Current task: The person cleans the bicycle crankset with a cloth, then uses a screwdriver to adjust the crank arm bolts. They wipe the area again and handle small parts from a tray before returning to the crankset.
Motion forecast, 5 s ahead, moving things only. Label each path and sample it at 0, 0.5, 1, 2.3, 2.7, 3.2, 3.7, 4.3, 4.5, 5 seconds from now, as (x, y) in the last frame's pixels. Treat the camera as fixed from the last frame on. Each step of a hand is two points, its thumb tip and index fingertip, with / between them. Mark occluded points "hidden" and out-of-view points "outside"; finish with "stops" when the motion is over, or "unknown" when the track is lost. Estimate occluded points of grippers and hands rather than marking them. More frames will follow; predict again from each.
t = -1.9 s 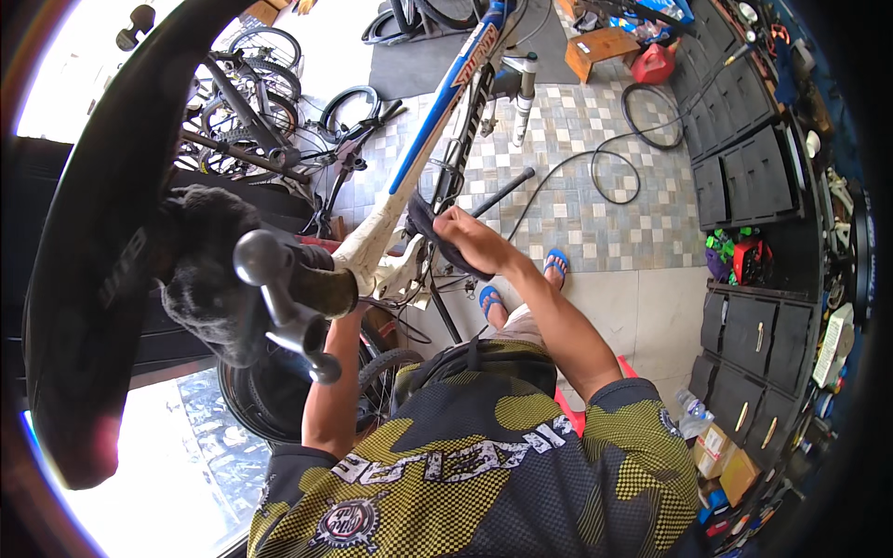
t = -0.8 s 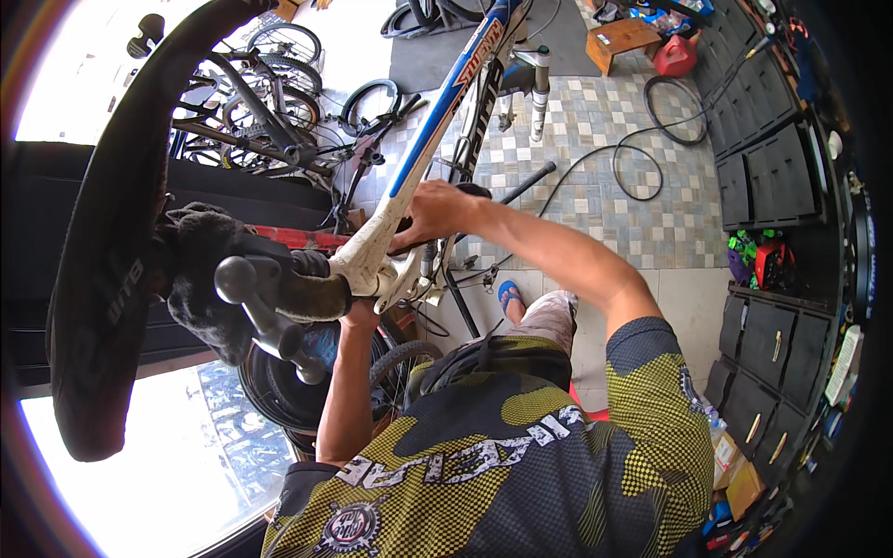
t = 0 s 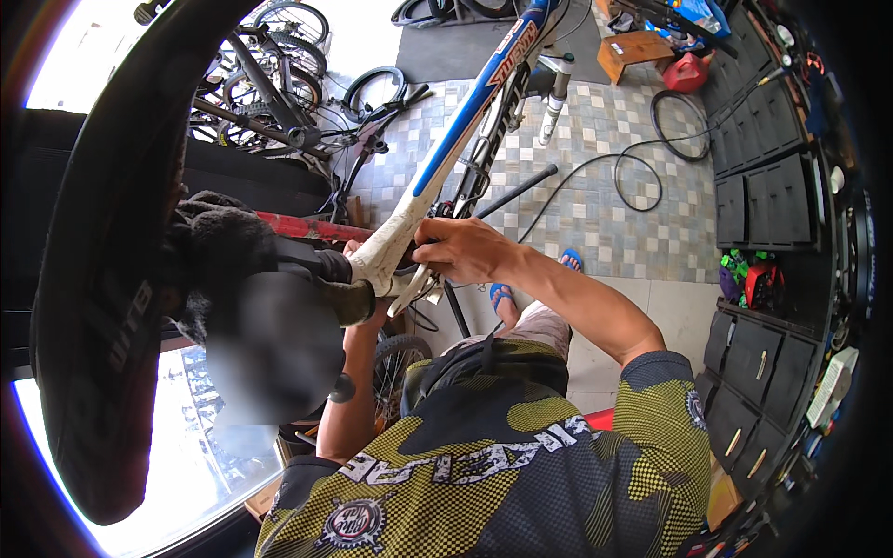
dark grey cloth: (416, 254) (497, 221) (436, 272) (456, 279) (473, 277) (443, 286) (478, 238) (422, 282) (434, 288) (432, 297)
left hand: (359, 267)/(368, 236) (371, 258)/(366, 266) (327, 278)/(354, 249) (314, 267)/(347, 234) (311, 271)/(339, 236) (316, 272)/(350, 236) (316, 276)/(358, 236) (319, 278)/(356, 241) (319, 281)/(358, 244) (317, 278)/(348, 239)
right hand: (430, 268)/(417, 260) (501, 186)/(494, 181) (441, 306)/(433, 289) (449, 310)/(439, 285) (409, 331)/(409, 289) (414, 327)/(416, 287) (453, 264)/(432, 244) (402, 251)/(400, 246) (409, 257)/(399, 244) (401, 252)/(390, 241)

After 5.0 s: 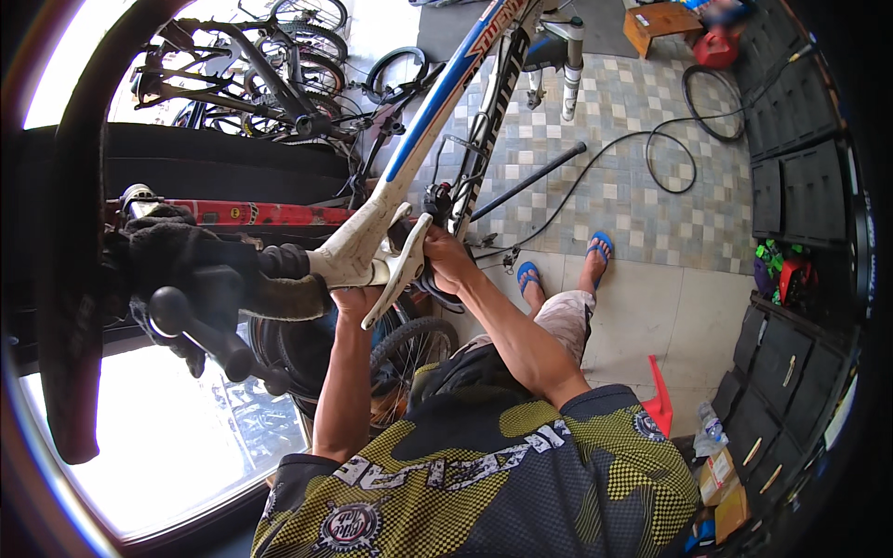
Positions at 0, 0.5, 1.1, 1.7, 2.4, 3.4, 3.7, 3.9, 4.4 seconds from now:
dark grey cloth: (435, 283) (431, 275) (489, 199) (553, 228) (469, 218) (447, 230) (455, 225) (457, 224) (448, 232)
right hand: (402, 238)/(393, 226) (394, 244)/(390, 248) (414, 212)/(439, 193) (551, 210)/(558, 222) (425, 216)/(451, 198) (443, 246)/(441, 223) (421, 244)/(447, 218) (413, 235)/(436, 212) (454, 238)/(450, 227)

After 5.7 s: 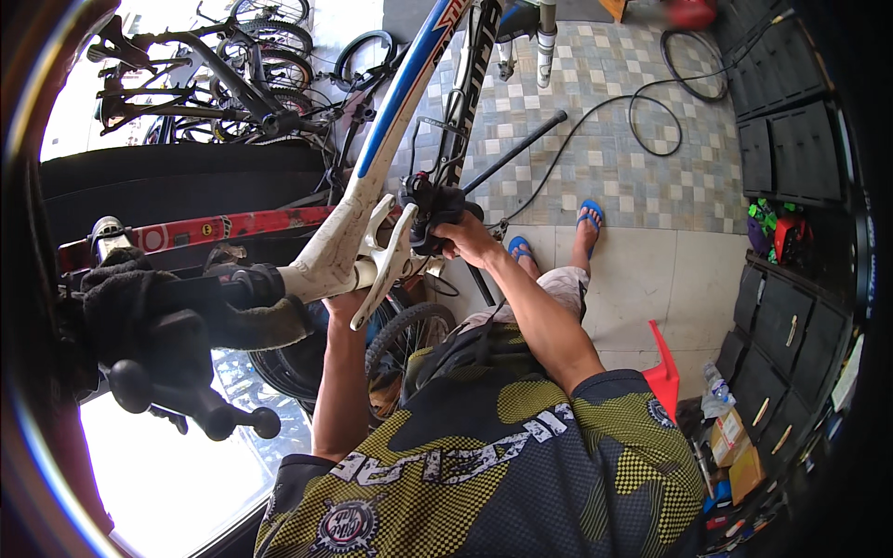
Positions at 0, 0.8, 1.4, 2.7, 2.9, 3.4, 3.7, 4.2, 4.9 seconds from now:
dark grey cloth: (438, 216) (439, 213) (425, 221) (428, 218) (429, 211) (496, 217) (471, 223) (443, 212) (433, 216)
left hand: (307, 267)/(336, 226) (306, 274)/(333, 225) (308, 272)/(337, 220) (297, 274)/(327, 228) (300, 267)/(327, 224) (299, 267)/(329, 221) (303, 262)/(334, 220) (302, 254)/(337, 211) (321, 256)/(361, 210)
right hand: (431, 229)/(425, 225) (435, 217)/(430, 216) (410, 258)/(401, 226) (406, 250)/(415, 225) (412, 236)/(419, 215) (464, 234)/(470, 218) (441, 246)/(443, 229) (435, 199)/(429, 200) (424, 190)/(418, 204)

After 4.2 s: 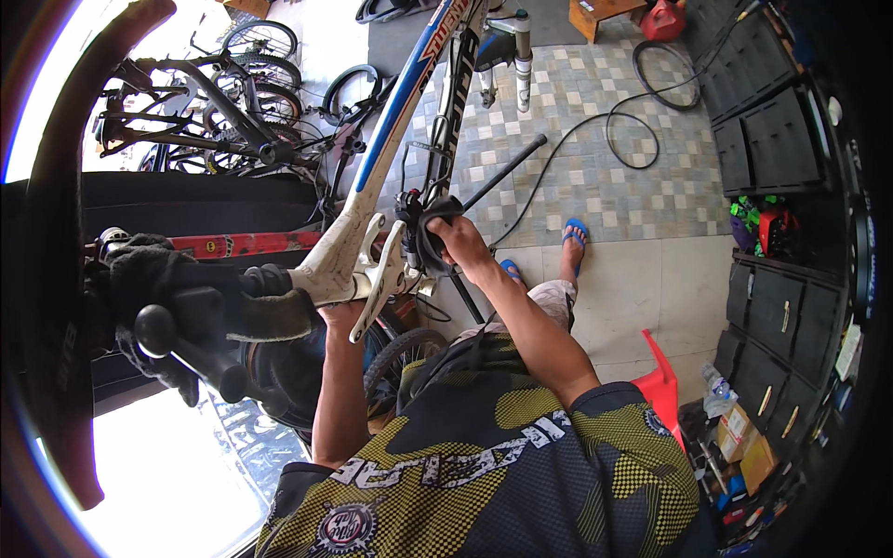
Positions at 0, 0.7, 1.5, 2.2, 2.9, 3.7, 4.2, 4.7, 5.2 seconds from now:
dark grey cloth: (433, 232) (423, 235) (424, 235) (568, 152) (338, 55) (407, 200) (412, 202) (378, 169) (556, 230)
left hand: (301, 274)/(333, 234) (319, 274)/(356, 232) (320, 266)/(356, 231) (367, 324)/(362, 326) (432, 228)/(411, 259) (427, 253)/(431, 266) (432, 227)/(442, 267) (438, 220)/(443, 257) (420, 202)/(430, 238)
right hand: (424, 219)/(418, 221) (414, 211)/(409, 225) (414, 208)/(412, 225) (539, 164)/(542, 155) (260, 133)/(237, 126) (403, 193)/(405, 204) (408, 200)/(413, 206) (413, 203)/(414, 215) (305, 39)/(313, 67)

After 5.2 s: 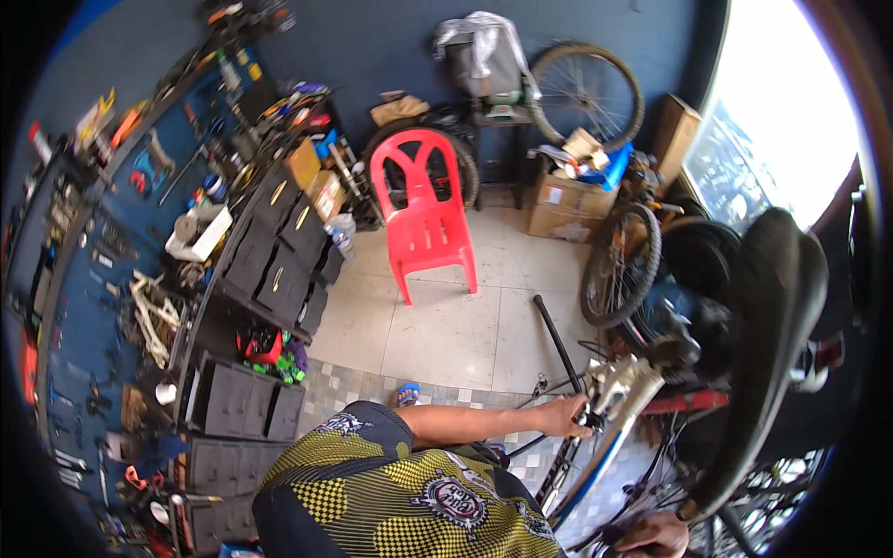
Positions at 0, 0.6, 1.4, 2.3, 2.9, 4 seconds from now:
dark grey cloth: (497, 399) (323, 272) (247, 241) (238, 234) stops
yellow-handled paintbrush: hidden (196, 169) (235, 167) (241, 154) (238, 157) (230, 153)
left hand: (585, 433)/(583, 406) (340, 297)/(354, 268) (247, 239)/(254, 247) (233, 232)/(242, 242) stops
right hand: (629, 546)/(629, 521) (310, 261)/(314, 246) (255, 177)/(248, 180) (258, 157)/(258, 154) (250, 169)/(253, 165) (242, 161)/(247, 158)

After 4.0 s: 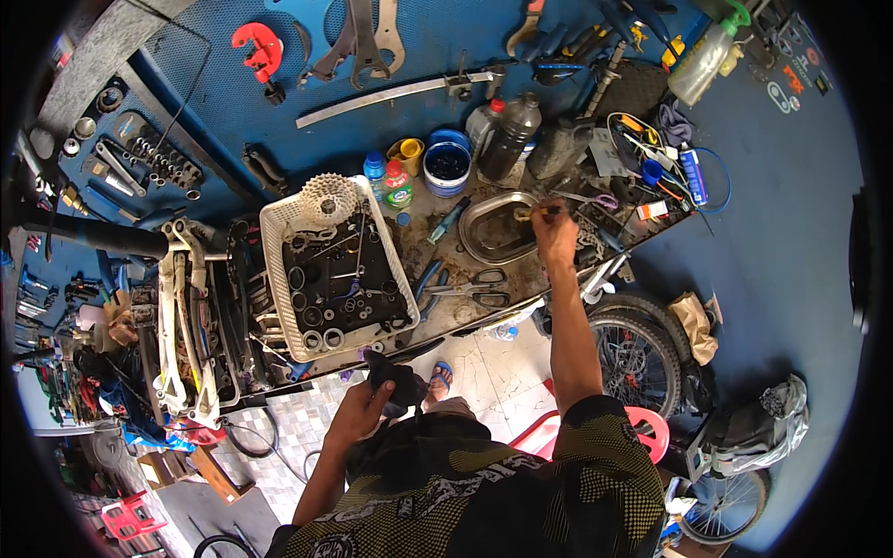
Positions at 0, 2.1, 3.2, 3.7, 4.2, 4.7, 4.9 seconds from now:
dark grey cloth: (398, 384) (423, 381) (435, 388) (390, 418) (397, 488) outside outside
yellow-handled paintbrush: (537, 213) (553, 234) (561, 247) (534, 270) outside hidden hidden
left hand: (390, 382)/(389, 393) (425, 385)/(415, 391) (436, 396)/(423, 402) (384, 432)/(382, 424) (401, 495)/(387, 476) outside outside
right hand: (534, 200)/(544, 202) (549, 220)/(549, 235) (559, 221)/(561, 227) (543, 244)/(546, 252) (560, 535)/(562, 526) outside outside

